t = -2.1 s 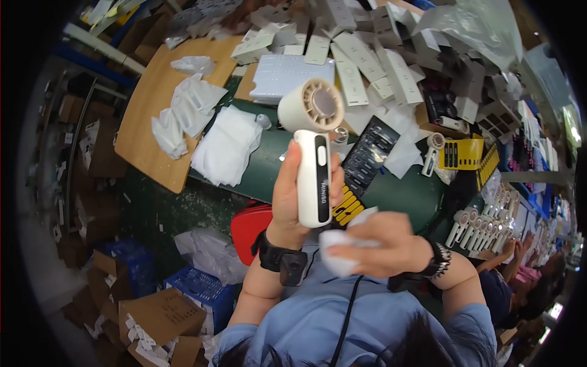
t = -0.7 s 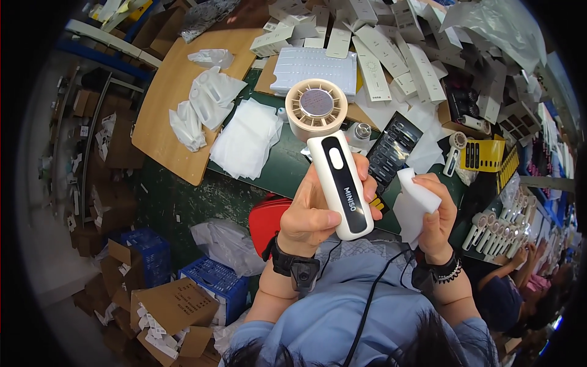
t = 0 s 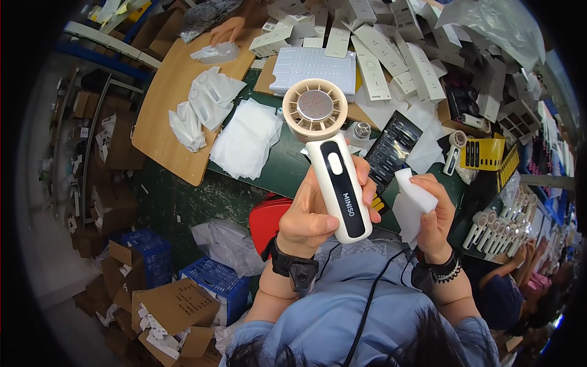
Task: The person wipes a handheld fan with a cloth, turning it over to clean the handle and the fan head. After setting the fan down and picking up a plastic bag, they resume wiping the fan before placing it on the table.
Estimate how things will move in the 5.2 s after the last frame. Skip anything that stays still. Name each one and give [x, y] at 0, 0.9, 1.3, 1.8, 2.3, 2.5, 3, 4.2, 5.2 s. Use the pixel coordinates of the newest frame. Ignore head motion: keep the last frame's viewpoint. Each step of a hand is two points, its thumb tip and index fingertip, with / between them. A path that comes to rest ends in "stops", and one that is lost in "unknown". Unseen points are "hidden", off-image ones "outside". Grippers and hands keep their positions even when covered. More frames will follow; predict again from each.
white handheld fan: [328, 158] [334, 153] [332, 156] [343, 156] [330, 154] [334, 159] [345, 166] [370, 168] [365, 183]
white wiping cloth: hidden [351, 170] [351, 227] [411, 177] [345, 251] [407, 225] [383, 139] [416, 180] [396, 191]
left hand: [334, 225]/[348, 136] [303, 149]/[352, 144] [302, 144]/[347, 145] [307, 138]/[366, 144] [298, 138]/[351, 163] [301, 143]/[356, 166] [326, 151]/[369, 175] [381, 204]/[368, 178] [368, 220]/[358, 203]

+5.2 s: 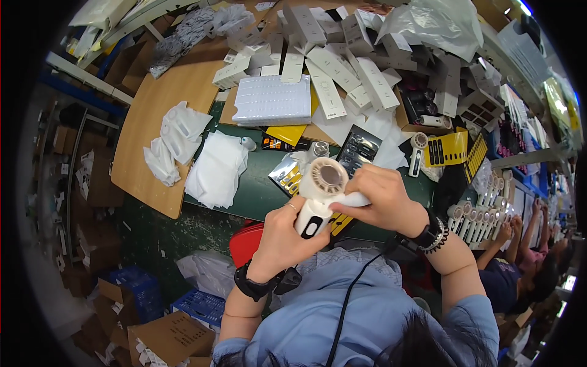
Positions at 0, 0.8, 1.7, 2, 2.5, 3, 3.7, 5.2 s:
white handheld fan: [319, 197] [320, 191] [324, 193] [324, 194] [304, 191] [239, 232] [251, 215] [284, 198]
white wiping cloth: [350, 200] [355, 217] [358, 200] [361, 203] [350, 190] [273, 157] [339, 162] [319, 196]
left hand: [327, 230]/[315, 216] [341, 220]/[328, 201] [338, 218]/[330, 201] [338, 218]/[331, 200] [312, 203]/[310, 197] [242, 232]/[247, 234] [256, 215]/[257, 217] [300, 214]/[292, 207]
right hand: [342, 207]/[356, 192] [350, 207]/[361, 183] [341, 190]/[339, 154] [346, 190]/[339, 154] [336, 162]/[322, 151] [264, 145]/[270, 138] [327, 148]/[336, 137] [297, 182]/[291, 159]

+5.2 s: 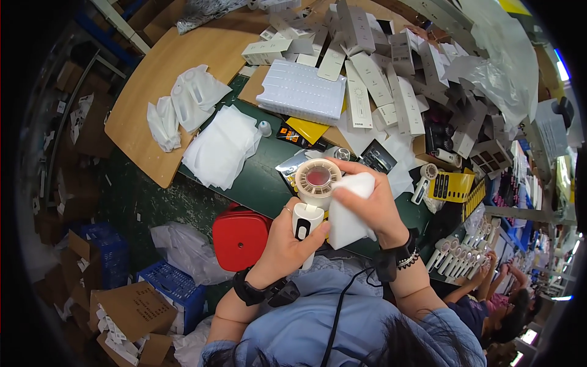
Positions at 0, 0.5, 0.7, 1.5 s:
white wiping cloth: [349, 211] [349, 211] [354, 211] [370, 213]
right hand: [333, 192]/[327, 163] [331, 192]/[328, 161] [342, 184]/[331, 161] [362, 179]/[340, 163]

